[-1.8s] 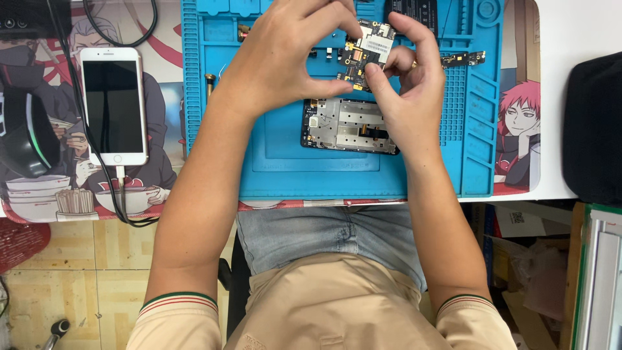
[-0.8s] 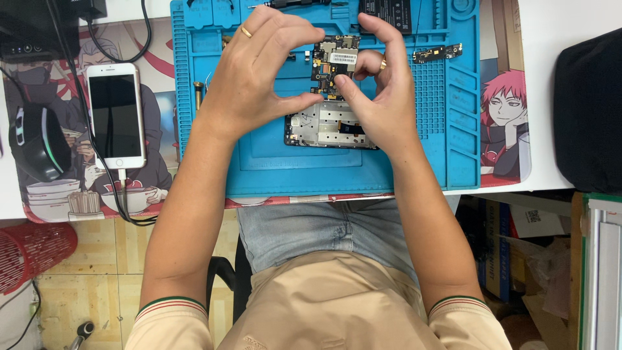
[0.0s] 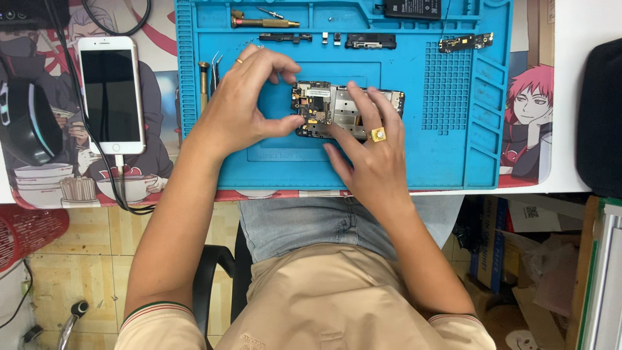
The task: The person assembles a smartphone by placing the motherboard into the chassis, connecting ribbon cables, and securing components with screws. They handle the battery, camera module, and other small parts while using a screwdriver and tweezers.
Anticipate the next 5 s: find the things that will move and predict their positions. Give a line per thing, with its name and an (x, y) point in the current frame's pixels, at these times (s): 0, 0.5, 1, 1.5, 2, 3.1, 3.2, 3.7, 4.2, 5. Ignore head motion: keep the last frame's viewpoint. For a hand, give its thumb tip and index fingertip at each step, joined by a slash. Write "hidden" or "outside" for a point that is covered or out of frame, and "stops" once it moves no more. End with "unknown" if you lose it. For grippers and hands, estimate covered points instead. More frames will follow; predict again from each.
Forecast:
left hand: (300, 116)/(294, 74) (306, 123)/(299, 80) (310, 128)/(303, 83) (312, 131)/(309, 83) (312, 135)/(309, 83) (310, 133)/(304, 86) (306, 110)/(301, 94) (305, 131)/(303, 99) (303, 130)/(296, 109) (299, 102)/(296, 97)
right hand: (329, 136)/(330, 127) (328, 140)/(323, 138) (325, 144)/(321, 139) (325, 143)/(319, 141) (328, 145)/(320, 140) (328, 145)/(320, 140) (329, 145)/(321, 141) (328, 145)/(320, 141) (329, 145)/(321, 140) (325, 145)/(323, 130)

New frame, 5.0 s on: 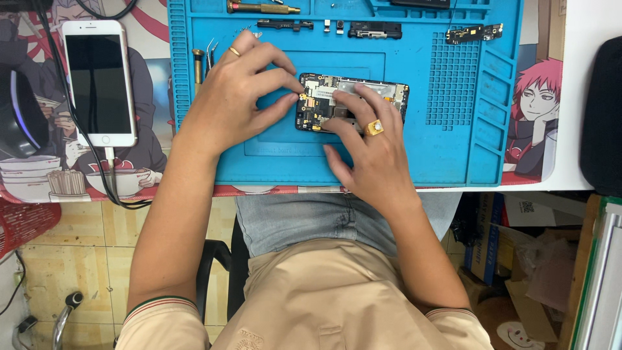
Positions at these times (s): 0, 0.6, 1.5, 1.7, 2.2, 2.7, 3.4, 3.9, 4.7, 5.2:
phone motherboard with white label: (316, 102) (316, 110) (325, 43) (320, 32) (308, 21) (313, 29) (312, 32) (312, 32) (314, 35) (314, 38)
open phone chassis: (352, 105) (348, 111) (348, 64) (338, 57) (317, 54) (322, 58) (320, 60) (320, 59) (322, 61) (323, 63)
left hand: (300, 95)/(297, 89) (302, 94)/(300, 70) (337, 39)/(336, 26) (334, 30)/(336, 9) (319, 21)/outside (328, 30)/(330, 5) (327, 34)/(327, 8) (328, 33)/(327, 9) (330, 38)/(331, 12) (330, 42)/(330, 16)
right hand: (327, 140)/(325, 125) (329, 146)/(326, 86) (339, 39)/(357, 59) (337, 30)/(358, 53) (329, 32)/(328, 37) (349, 20)/(355, 44) (352, 21)/(350, 43) (359, 21)/(347, 39) (353, 29)/(356, 49) (354, 32)/(361, 52)

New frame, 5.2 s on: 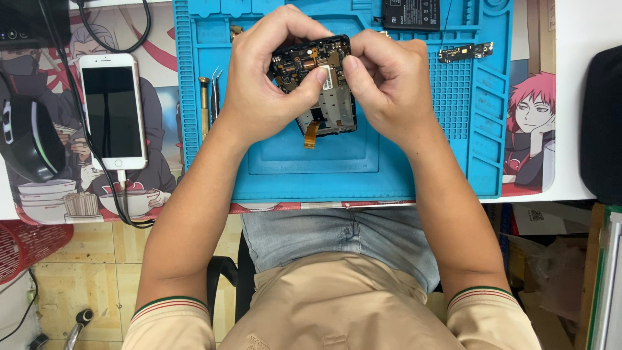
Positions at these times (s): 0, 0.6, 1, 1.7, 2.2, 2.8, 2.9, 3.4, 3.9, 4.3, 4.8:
phone motherboard with white label: (310, 64) (309, 66) (307, 63) (312, 71) (314, 73) (334, 30) (335, 31) (355, 28) stops
open phone chassis: (319, 87) (318, 87) (317, 85) (332, 99) (334, 101) (333, 65) (333, 67) (346, 65) stops
left hand: (324, 69)/(323, 46) (323, 71)/(323, 45) (322, 67)/(321, 44) (318, 46)/(318, 43) (313, 53)/(314, 48) (324, 51)/(316, 15) (326, 54)/(316, 23) (311, 38)/(319, 15) (316, 39)/(318, 25) (315, 39)/(316, 26) (313, 44)/(317, 27)
right hand: (347, 58)/(355, 75) (351, 53)/(351, 75) (334, 74)/(339, 71) (326, 76)/(324, 67) (325, 77)/(328, 77) (347, 42)/(352, 32) (339, 47)/(348, 29) (351, 39)/(362, 6) (345, 41)/(358, 5) stops

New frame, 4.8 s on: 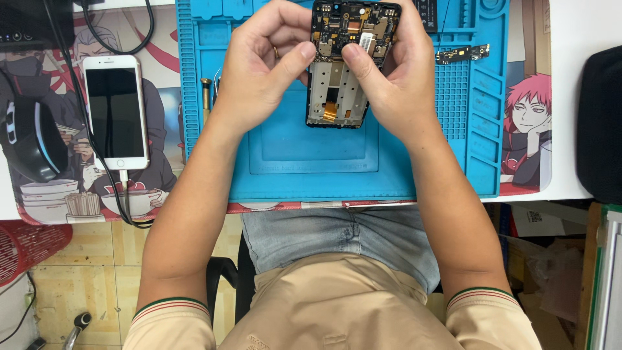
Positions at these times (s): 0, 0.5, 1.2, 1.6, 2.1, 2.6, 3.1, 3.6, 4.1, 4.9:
phone motherboard with white label: (354, 32) (352, 32) (351, 32) (350, 32) (351, 35) (355, 39) (363, 43) (362, 46) (326, 111) (315, 121)
open phone chassis: (347, 66) (346, 65) (345, 66) (344, 65) (346, 68) (352, 70) (360, 72) (367, 80) (354, 117) (346, 119)
left hand: (314, 45)/(318, 29) (315, 41)/(316, 31) (314, 40)/(317, 31) (314, 41)/(316, 29) (315, 44)/(315, 35) (324, 49)/(316, 43) (336, 67)/(326, 53) (326, 52)/(320, 49) (250, 4)/(245, 10) (320, 59)/(316, 46)
right hand: (346, 44)/(361, 8) (343, 44)/(360, 10) (342, 45)/(358, 11) (341, 45)/(359, 11) (344, 45)/(358, 15) (342, 48)/(364, 20) (345, 50)/(373, 31) (346, 59)/(366, 18) (321, 131)/(306, 76) (383, 19)/(365, 19)

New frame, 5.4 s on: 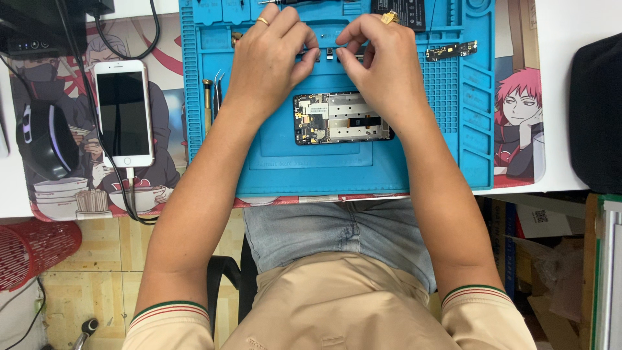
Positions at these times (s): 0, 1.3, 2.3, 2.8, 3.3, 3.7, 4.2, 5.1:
tiny metal-and-black phone component: (318, 54) (320, 47) (320, 53) (300, 80) (301, 129) stops
left hand: (311, 45)/(305, 45) (314, 46)/(325, 46) (317, 50)/(321, 45) (293, 79)/(292, 81) (296, 129)/(292, 127) (298, 130)/(293, 126) stops
right hand: (341, 50)/(341, 47) (328, 56)/(322, 42) (325, 57)/(325, 49) (316, 77)/(315, 76) (312, 124)/(304, 117) (312, 125)/(304, 117) (310, 126)/(303, 118) (308, 128)/(303, 117)

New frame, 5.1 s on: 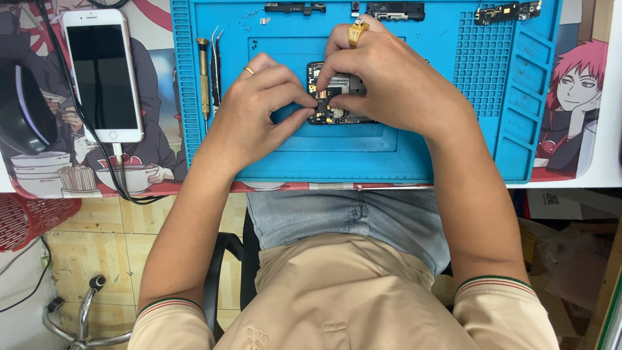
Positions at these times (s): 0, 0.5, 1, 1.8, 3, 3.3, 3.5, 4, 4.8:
left hand: (317, 107)/(312, 105) (308, 109)/(307, 106) (307, 109)/(298, 114) (309, 110)/(311, 108) (308, 110)/(310, 97) (319, 131)/(319, 66) (319, 130)/(324, 67) (327, 95)/(345, 99) (335, 84)/(340, 100)
right hand: (325, 105)/(320, 91) (326, 107)/(320, 91) (327, 104)/(320, 105) (329, 104)/(331, 107) (343, 127)/(335, 55) (357, 124)/(329, 53) (356, 126)/(328, 53) (375, 112)/(389, 77) (372, 100)/(374, 92)

